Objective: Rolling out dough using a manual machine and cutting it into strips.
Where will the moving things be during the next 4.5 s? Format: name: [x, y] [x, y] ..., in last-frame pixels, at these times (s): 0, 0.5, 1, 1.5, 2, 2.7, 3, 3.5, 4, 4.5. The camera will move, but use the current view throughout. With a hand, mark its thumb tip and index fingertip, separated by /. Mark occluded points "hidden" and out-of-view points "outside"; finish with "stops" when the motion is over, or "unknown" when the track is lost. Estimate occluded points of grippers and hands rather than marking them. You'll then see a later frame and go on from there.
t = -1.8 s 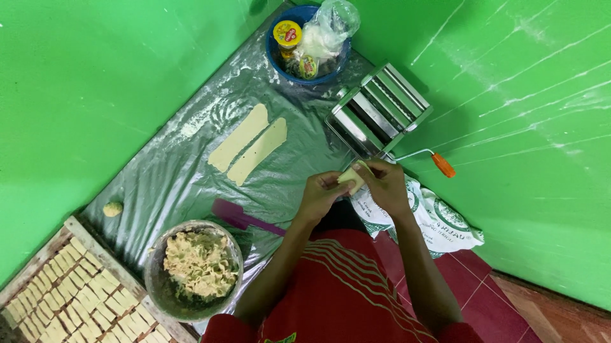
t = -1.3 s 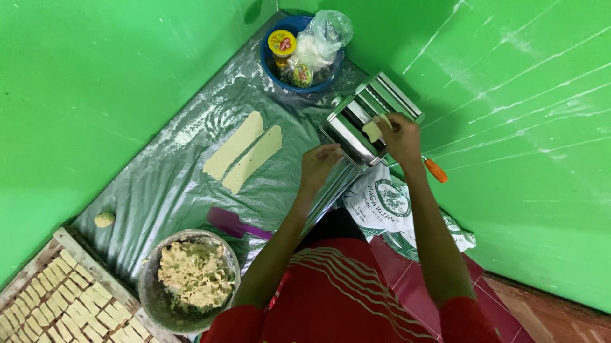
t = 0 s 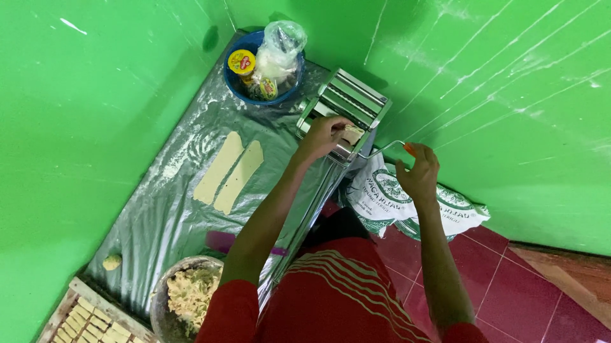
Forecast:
flattened piece of dough: [352, 134] [349, 139] [349, 133] [349, 127] [350, 120] [344, 118] [346, 122] [347, 127] [346, 135] [348, 133]
pasta machine crank with orange handle: [412, 151] [397, 165] [370, 197] [386, 193] [410, 140] [366, 191] [369, 205] [415, 144] [407, 143] [405, 147]
left hand: [345, 133]/[351, 124] [342, 136]/[350, 127] [348, 123]/[352, 116] [347, 117]/[348, 110] [351, 113]/[349, 106] [345, 114]/[343, 101] [345, 118]/[345, 106] [344, 121]/[343, 113] [322, 152]/[319, 139] [340, 145]/[339, 135]
right hand: [399, 161]/[409, 145] [386, 160]/[394, 148] [356, 196]/[364, 197] [371, 194]/[379, 198] [398, 139]/[406, 145] [358, 198]/[363, 196] [357, 207]/[370, 211] [398, 146]/[412, 153] [393, 145]/[402, 151] [394, 145]/[406, 156]

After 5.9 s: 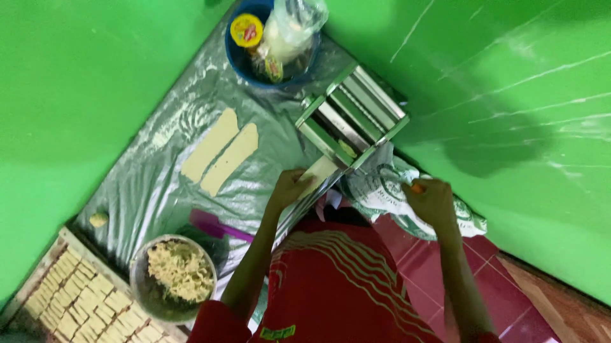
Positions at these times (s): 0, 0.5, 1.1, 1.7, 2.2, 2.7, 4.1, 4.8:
flattened piece of dough: [318, 173] [317, 179] [308, 189] [305, 192] [281, 192] [256, 175] [251, 171] [252, 169]
pasta machine crank with orange handle: [419, 190] [388, 180] [367, 225] [359, 224] stops
left hand: [314, 179]/[312, 180] [313, 200]/[311, 192] [294, 205]/[295, 202] [283, 217]/[282, 213] [254, 210]/[250, 211] [226, 192]/[221, 196] [215, 199]/[210, 202] [230, 201]/[225, 193]
right hand: [403, 185]/[415, 195] [380, 180]/[390, 186] [351, 228]/[364, 235] [311, 203]/[312, 191] [298, 185]/[299, 179] [269, 151]/[270, 147] [264, 146]/[261, 139] [248, 195]/[236, 178]

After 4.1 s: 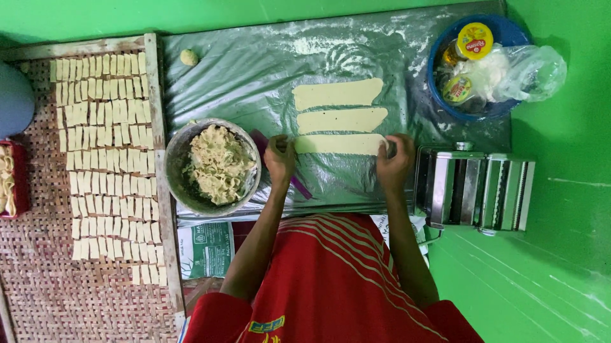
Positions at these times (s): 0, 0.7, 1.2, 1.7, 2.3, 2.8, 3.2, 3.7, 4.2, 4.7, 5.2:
small dough ball: [189, 57] [189, 57] [189, 57] [189, 57] [190, 67] [191, 77] [241, 187] [270, 224] [259, 260] [260, 264] [240, 287]
left hand: [293, 139]/[285, 136] [306, 155]/[308, 145] [296, 150]/[296, 144] [236, 97]/[240, 108] [204, 55]/[199, 44] [173, 65]/[201, 70] [238, 172]/[246, 188] [247, 206]/[273, 221] [236, 245]/[273, 223] [226, 254]/[255, 226] [229, 256]/[251, 230]
right hand: [382, 145]/[389, 138] [326, 165]/[331, 143] [325, 164]/[328, 161] [321, 155]/[331, 168] [318, 159]/[330, 169] [315, 158]/[328, 170] [318, 157]/[330, 168] [284, 208]/[290, 212] [259, 260]/[254, 249] [266, 247]/[269, 262] [229, 303]/[222, 267]

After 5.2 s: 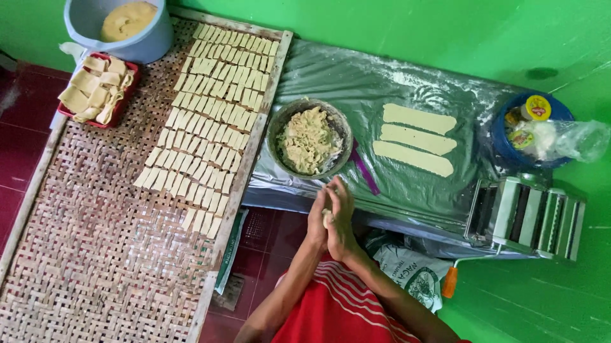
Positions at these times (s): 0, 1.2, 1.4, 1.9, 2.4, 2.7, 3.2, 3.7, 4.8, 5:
small dough ball: [327, 217] [330, 189] [319, 203] [333, 198] [323, 202] [347, 198] [386, 203] [341, 207] [325, 197] [313, 202]
left hand: [319, 192]/[336, 183] [332, 197]/[335, 177] [310, 187]/[321, 204] [330, 175]/[339, 182] [299, 174]/[318, 199] [316, 175]/[352, 180] [315, 185]/[349, 193] [330, 180]/[354, 171] [321, 181]/[327, 173] [295, 181]/[313, 203]
right hand: [333, 213]/[327, 186] [355, 201]/[349, 190] [358, 201]/[350, 191] [356, 200]/[351, 192] [350, 204]/[348, 200] [344, 198]/[350, 183] [393, 189]/[379, 202] [344, 212]/[339, 185] [350, 198]/[347, 190] [342, 201]/[339, 193]

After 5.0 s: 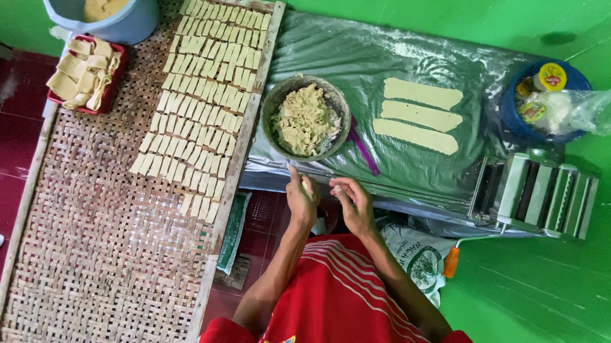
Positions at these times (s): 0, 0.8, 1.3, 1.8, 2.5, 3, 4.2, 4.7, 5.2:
small dough ball: [307, 190] [315, 172] [313, 161] [296, 149] [289, 129] [293, 128] [275, 131] [302, 114] [270, 145]
left hand: [288, 168]/[308, 190] [317, 172]/[321, 168] [307, 161]/[315, 157] [289, 143]/[296, 144] [280, 122]/[288, 124] [284, 123]/[291, 123] [272, 127]/[273, 123] [299, 115]/[288, 107] [274, 135]/[262, 134]
right hand: [338, 188]/[334, 180] [338, 175]/[335, 166] [323, 164]/[320, 144] [317, 125]/[300, 109] [312, 98]/[302, 95] [294, 111]/[288, 113] [303, 98]/[298, 98] [310, 119]/[294, 110] [313, 126]/[299, 128]

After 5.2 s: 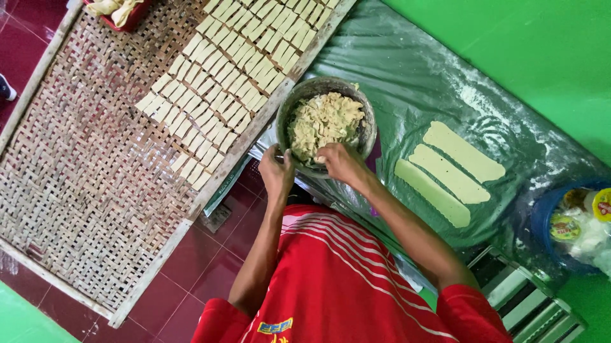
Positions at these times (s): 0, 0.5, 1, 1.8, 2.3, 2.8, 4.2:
small dough ball: [281, 160] [280, 165] [340, 159] [308, 170] [308, 169] [326, 158] [365, 167]
left hand: [288, 151]/[276, 144] [290, 159]/[273, 150] [330, 145]/[352, 141] [304, 152]/[318, 169] [303, 150]/[318, 163] [321, 135]/[331, 158] [344, 149]/[363, 133]
right hand: [333, 155]/[318, 152] [345, 150]/[341, 144] [342, 170]/[342, 154] [334, 139]/[344, 127] [345, 135]/[347, 125] [352, 146]/[352, 136] [380, 159]/[376, 145]

